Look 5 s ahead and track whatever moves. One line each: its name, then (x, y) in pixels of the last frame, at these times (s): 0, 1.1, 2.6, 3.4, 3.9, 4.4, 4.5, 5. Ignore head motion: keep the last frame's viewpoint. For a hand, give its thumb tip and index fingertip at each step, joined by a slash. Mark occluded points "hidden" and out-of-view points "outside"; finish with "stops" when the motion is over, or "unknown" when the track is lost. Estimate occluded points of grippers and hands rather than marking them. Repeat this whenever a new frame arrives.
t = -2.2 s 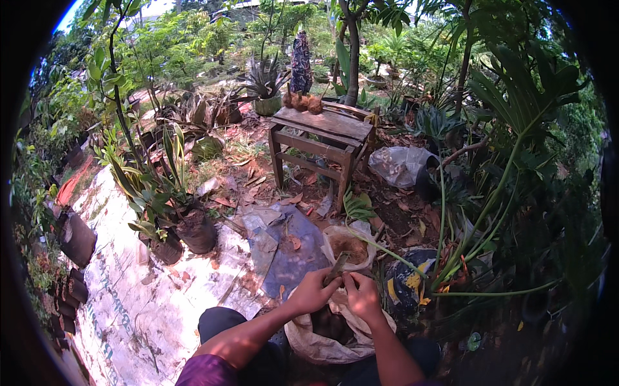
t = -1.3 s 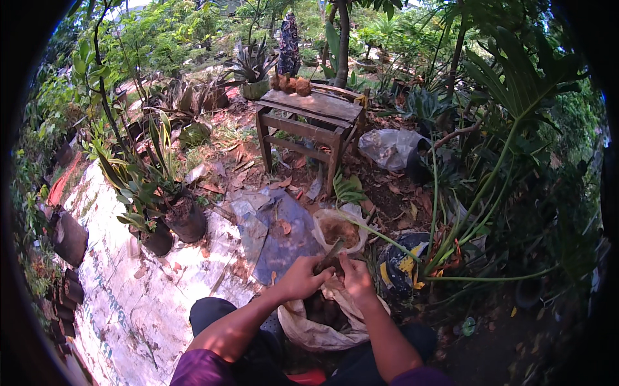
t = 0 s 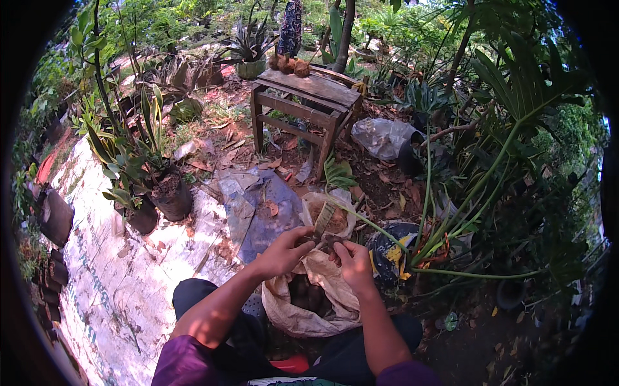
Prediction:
green snake plant leaf cutting: (323, 220) (331, 245) (334, 244) (336, 239) (320, 228) (321, 229) (319, 228) (319, 235)
left hand: (314, 244)/(319, 231) (322, 250)/(323, 229) (335, 260)/(336, 238) (318, 257)/(317, 242) (301, 247)/(304, 249) (302, 248)/(306, 250) (300, 248)/(304, 247) (299, 251)/(301, 243)
right hand: (336, 246)/(329, 251) (333, 251)/(326, 242) (343, 248)/(334, 252) (322, 252)/(310, 261) (306, 252)/(303, 253) (309, 257)/(309, 265) (308, 256)/(308, 264) (305, 260)/(301, 265)

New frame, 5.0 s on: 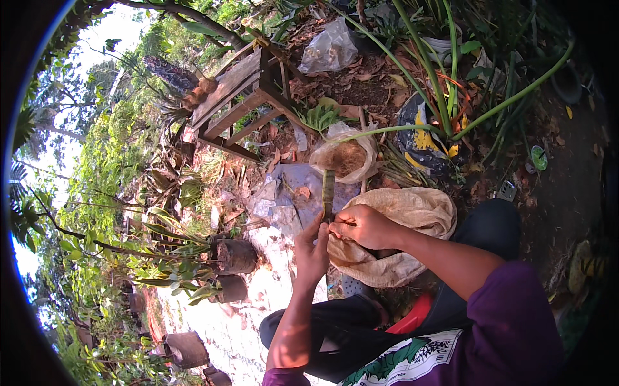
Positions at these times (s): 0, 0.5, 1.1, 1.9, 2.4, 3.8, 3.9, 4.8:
green snake plant leaf cutting: (328, 195) (333, 196) (336, 197) (333, 206) (328, 220) (358, 216) (358, 217) (336, 220)
left hand: (323, 224)/(323, 213) (334, 234)/(332, 212) (336, 243)/(329, 225) (355, 234)/(315, 202) (330, 234)/(327, 217) (349, 233)/(326, 210) (348, 234)/(328, 213) (343, 228)/(343, 241)
right hand: (331, 229)/(337, 233) (333, 224)/(335, 235) (333, 218)/(324, 232) (335, 222)/(324, 227) (332, 233)/(324, 236) (346, 220)/(344, 229) (344, 221)/(342, 231) (335, 221)/(332, 214)

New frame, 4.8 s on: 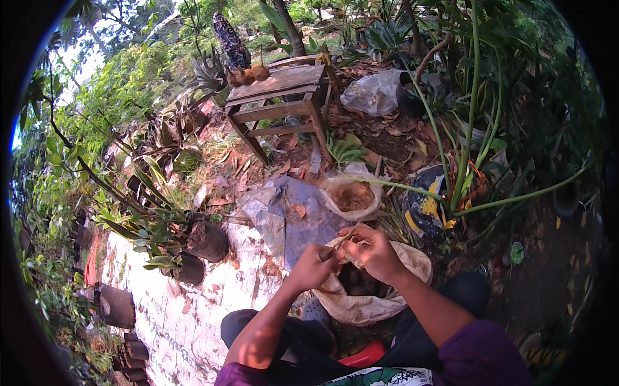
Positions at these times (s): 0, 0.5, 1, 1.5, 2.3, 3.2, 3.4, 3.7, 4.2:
green snake plant leaf cutting: (340, 245) (354, 242) (332, 216) (348, 212) (327, 228) (350, 241) (320, 243) (306, 243) (313, 233)
lump of dark soil: hidden hidden hidden hidden (346, 237) (370, 246) (347, 253) (331, 258) (328, 257)
left hand: (342, 255)/(335, 267) (344, 255)/(334, 240) (335, 234)/(323, 243) (344, 240)/(331, 239) (325, 235)/(325, 231) (361, 252)/(355, 249) (340, 249)/(344, 250) (324, 248)/(331, 257) (326, 243)/(329, 255)
right hand: (343, 245)/(341, 239) (352, 241)/(350, 244) (350, 251)/(350, 256) (387, 288)/(377, 279) (355, 243)/(351, 229) (361, 225)/(355, 248) (343, 232)/(334, 257) (325, 242)/(326, 262) (323, 245)/(340, 252)

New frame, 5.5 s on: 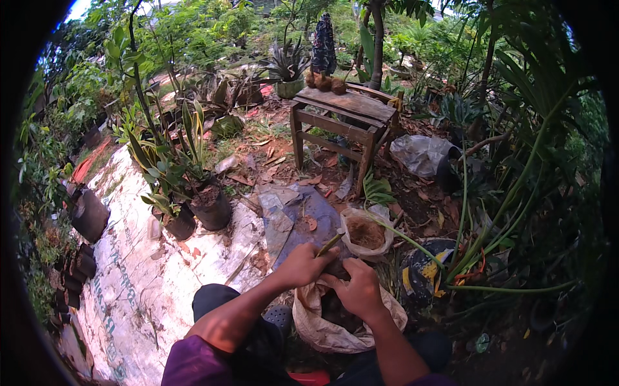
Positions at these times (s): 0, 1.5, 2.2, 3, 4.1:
green snake plant leaf cutting: (329, 245) (339, 260) (339, 252) (343, 256) (340, 250)
left hand: (335, 252)/(322, 269) (335, 275)/(338, 265) (338, 263)/(337, 263) (343, 268)/(344, 266) (347, 267)/(343, 271)
right hand: (323, 279)/(339, 271) (340, 272)/(344, 260) (342, 266)/(338, 266) (349, 257)/(335, 268) (352, 256)/(341, 277)

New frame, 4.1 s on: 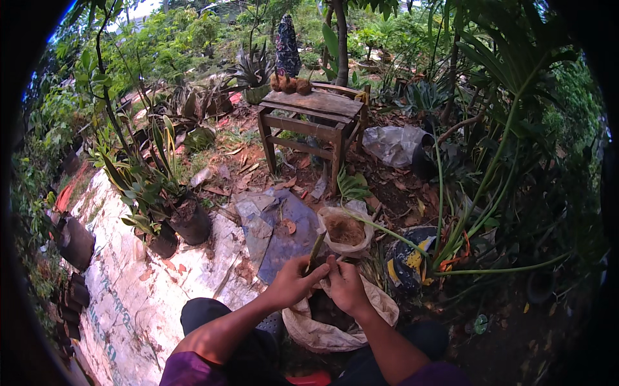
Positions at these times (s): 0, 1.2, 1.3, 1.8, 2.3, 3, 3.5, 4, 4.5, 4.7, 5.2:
green snake plant leaf cutting: (316, 251) (305, 259) (306, 259) (307, 253) (302, 247) (303, 250) (310, 249) (297, 239) (292, 236) (290, 235) (294, 238)
lump of dark soil: (322, 265) (318, 276) (318, 277) (321, 263) (322, 260) (318, 266) (323, 263) (312, 256) (311, 247) stops
left hand: (326, 268)/(323, 272) (323, 268)/(324, 278) (325, 269)/(325, 279) (323, 263)/(317, 275) (321, 266)/(319, 272) (321, 267)/(327, 273) (323, 265)/(324, 274) (314, 252)/(315, 261) (311, 249)/(307, 261) (310, 247)/(306, 259) (311, 253)/(308, 264)
right hand: (329, 256)/(321, 277) (330, 256)/(320, 284) (332, 257)/(322, 278) (328, 255)/(323, 277) (331, 255)/(321, 270) (326, 259)/(317, 282) (332, 258)/(318, 264) (329, 260)/(324, 268) (337, 260)/(337, 260) (334, 268)/(337, 265) (343, 256)/(347, 238)

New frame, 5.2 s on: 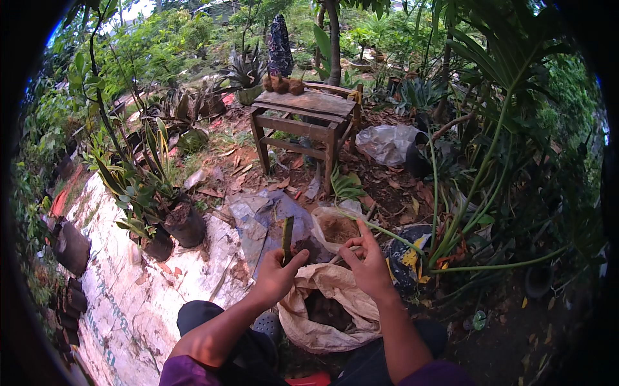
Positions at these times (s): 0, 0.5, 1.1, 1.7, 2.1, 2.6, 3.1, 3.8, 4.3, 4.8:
green snake plant leaf cutting: (288, 238) (314, 257) (305, 247) (313, 257) (301, 245) (310, 251) (317, 259) (312, 267) (314, 257) (319, 265)
lump of dark soil: (305, 250) (322, 264) (316, 263) (323, 271) (324, 271) (325, 271) (328, 277) (322, 279) (319, 272) (316, 283)
left hand: (306, 253)/(303, 264) (321, 270)/(321, 268) (317, 267)/(316, 273) (324, 278)/(316, 283) (316, 269)/(313, 263) (321, 272)/(315, 274) (324, 276)/(315, 284) (326, 288)/(314, 290) (324, 281)/(322, 274) (317, 285)/(310, 277)
right hand: (338, 256)/(342, 238) (321, 262)/(319, 272) (322, 259)/(314, 271) (325, 255)/(316, 272) (332, 250)/(321, 270) (330, 253)/(320, 269) (326, 256)/(315, 272) (319, 274)/(313, 282) (320, 262)/(312, 271) (312, 272)/(312, 275)

